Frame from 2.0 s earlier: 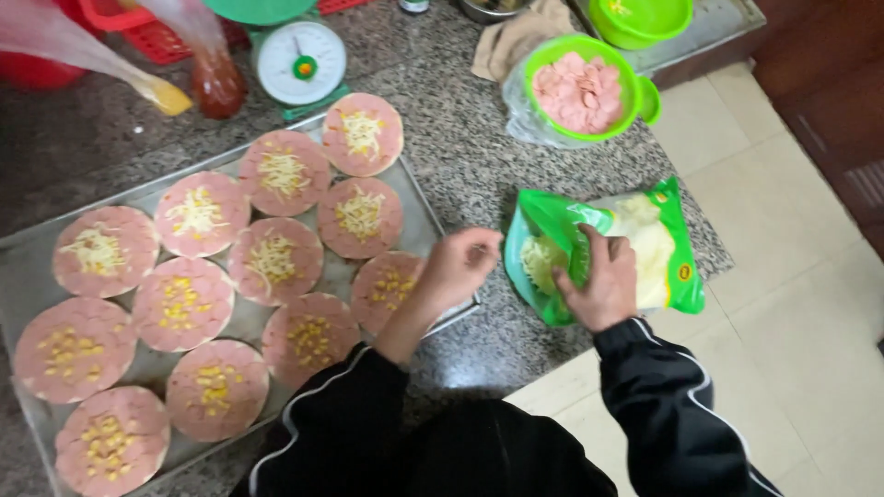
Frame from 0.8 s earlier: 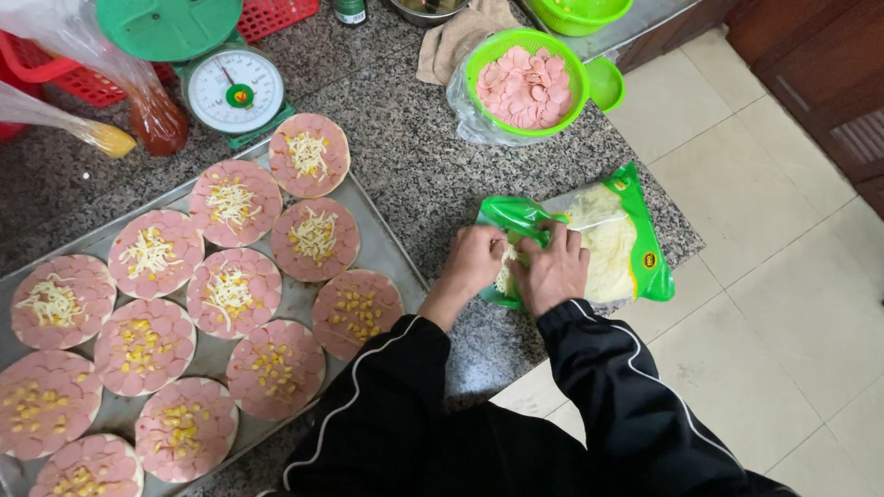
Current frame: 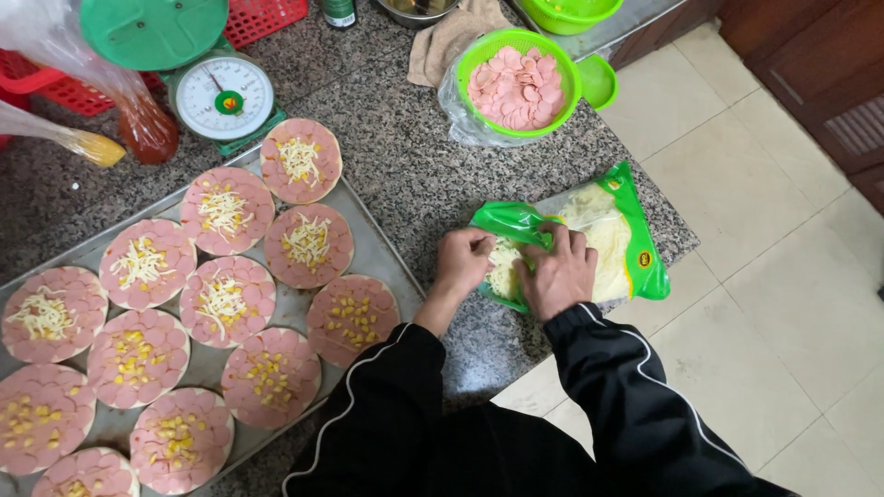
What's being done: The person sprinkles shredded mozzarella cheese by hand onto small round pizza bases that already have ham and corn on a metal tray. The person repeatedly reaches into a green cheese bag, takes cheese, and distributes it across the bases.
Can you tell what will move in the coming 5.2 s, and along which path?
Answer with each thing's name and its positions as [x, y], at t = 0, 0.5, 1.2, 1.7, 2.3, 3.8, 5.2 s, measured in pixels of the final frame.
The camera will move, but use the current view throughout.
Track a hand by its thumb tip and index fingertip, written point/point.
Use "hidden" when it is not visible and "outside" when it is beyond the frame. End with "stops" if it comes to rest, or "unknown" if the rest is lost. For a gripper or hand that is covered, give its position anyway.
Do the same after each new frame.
pinch of shredded mozzarella: hidden [512, 248] [507, 241] [461, 239] [183, 345] [150, 340] [158, 340]
left hand: [492, 241]/[497, 237] [515, 259]/[511, 246] [505, 241]/[507, 229] [452, 237]/[452, 225] [156, 342]/[162, 318] [100, 350]/[112, 338] [102, 349]/[122, 334]
right hand: [521, 266]/[524, 255] [523, 264]/[529, 254] [520, 264]/[529, 256] [504, 221]/[492, 224] [139, 337]/[170, 322] [167, 331]/[173, 329] [177, 328]/[180, 317]

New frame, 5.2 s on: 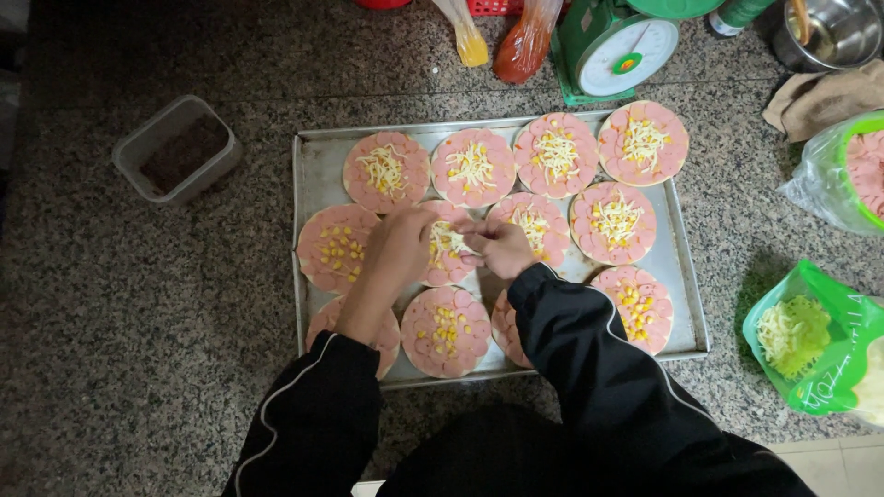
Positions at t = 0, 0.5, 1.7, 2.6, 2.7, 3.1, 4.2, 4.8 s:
pinch of shredded mozzarella: [453, 240] [452, 248] [456, 240] [456, 239] [460, 238] [468, 236] [454, 240] [480, 233]
left hand: [429, 228]/[440, 222] [444, 241]/[448, 236] [440, 248]/[436, 256] [421, 228]/[425, 222] [420, 233]/[422, 236] [411, 242]/[415, 248] [446, 236]/[447, 231] [426, 226]/[432, 231]
right hand: [464, 237]/[461, 228] [453, 239]/[452, 230] [464, 232]/[462, 225] [462, 231]/[460, 229] [464, 230]/[461, 228] [474, 230]/[471, 226] [451, 228]/[451, 220] [485, 222]/[480, 225]

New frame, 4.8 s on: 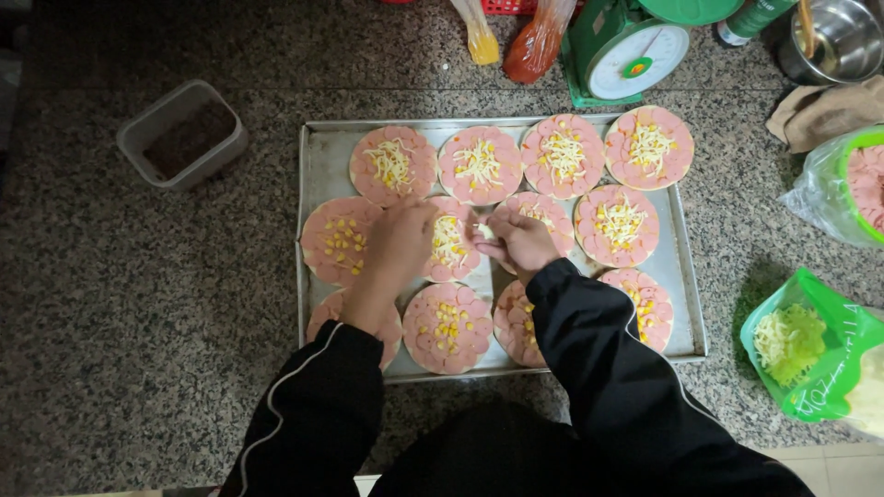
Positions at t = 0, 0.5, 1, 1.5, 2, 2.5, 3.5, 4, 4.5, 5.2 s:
green mozzarella cheese bag: [827, 353] [827, 353] [827, 353] [827, 353] [827, 353] [827, 353] [846, 367] [829, 359] [810, 356] [797, 352]
pinch of shredded mozzarella: [483, 231] [395, 233] [356, 238] [353, 232] [346, 235] stops
pinch of shredded mozzarella: hidden hidden hidden hidden hidden hidden hidden [789, 328] [778, 342] [769, 321]
left hand: [431, 222]/[437, 227] [394, 238]/[396, 220] [344, 244]/[350, 234] [333, 225]/[337, 234] [319, 228]/[329, 221] [372, 257]/[376, 225] [785, 356]/[781, 336] [789, 332]/[785, 332] [782, 368]/[775, 338] [774, 320]/[775, 314]
right hand: [489, 220]/[484, 222] [399, 218]/[392, 224] [372, 230]/[370, 220] [384, 221]/[361, 204] [382, 216]/[365, 209] [456, 221]/[447, 214] [841, 371]/[863, 366] [803, 353]/[811, 328] [788, 368]/[798, 337] [763, 360]/[789, 335]

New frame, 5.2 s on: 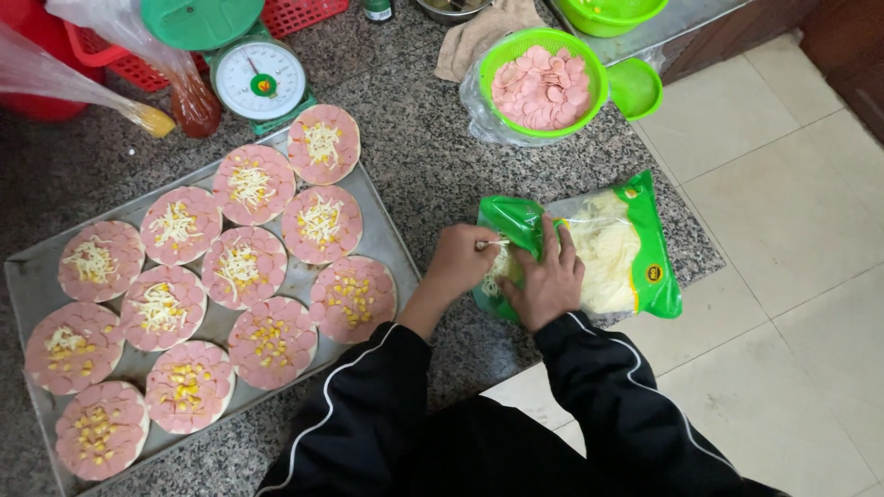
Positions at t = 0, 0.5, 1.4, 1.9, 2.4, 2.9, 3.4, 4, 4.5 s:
pinch of shredded mozzarella: [496, 244] [422, 250] [90, 345] [93, 341] [83, 342] [95, 334] [98, 330] [102, 324] [78, 336]
left hand: [496, 242]/[501, 236] [416, 246]/[417, 234] [62, 352]/[75, 331] [30, 356]/[45, 332] [3, 360]/[16, 343] [68, 366]/[83, 354] [37, 333]/[54, 329] [63, 327]/[75, 322] [28, 354]/[38, 336]
right hand: [500, 283]/[511, 250] [447, 224]/[430, 223] [108, 337]/[122, 323] [129, 328]/[139, 318] [124, 320]/[127, 316] [114, 316]/[111, 308] [95, 327]/[102, 314] [128, 315]/[127, 308] [107, 322]/[110, 312]

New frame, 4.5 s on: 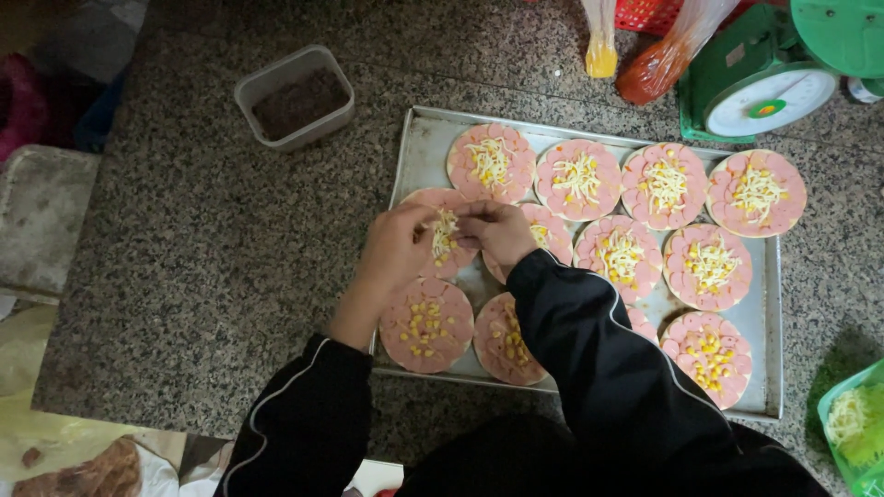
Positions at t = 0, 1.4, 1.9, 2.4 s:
pinch of shredded mozzarella: [446, 225] [453, 217] [482, 229] [461, 292]
left hand: [428, 225]/[438, 212] [451, 228]/[449, 223] [441, 222]/[446, 215] [390, 284]/[398, 273]
right hand: [458, 222]/[458, 212] [462, 218]/[460, 209] [483, 218]/[477, 216] [471, 277]/[458, 279]

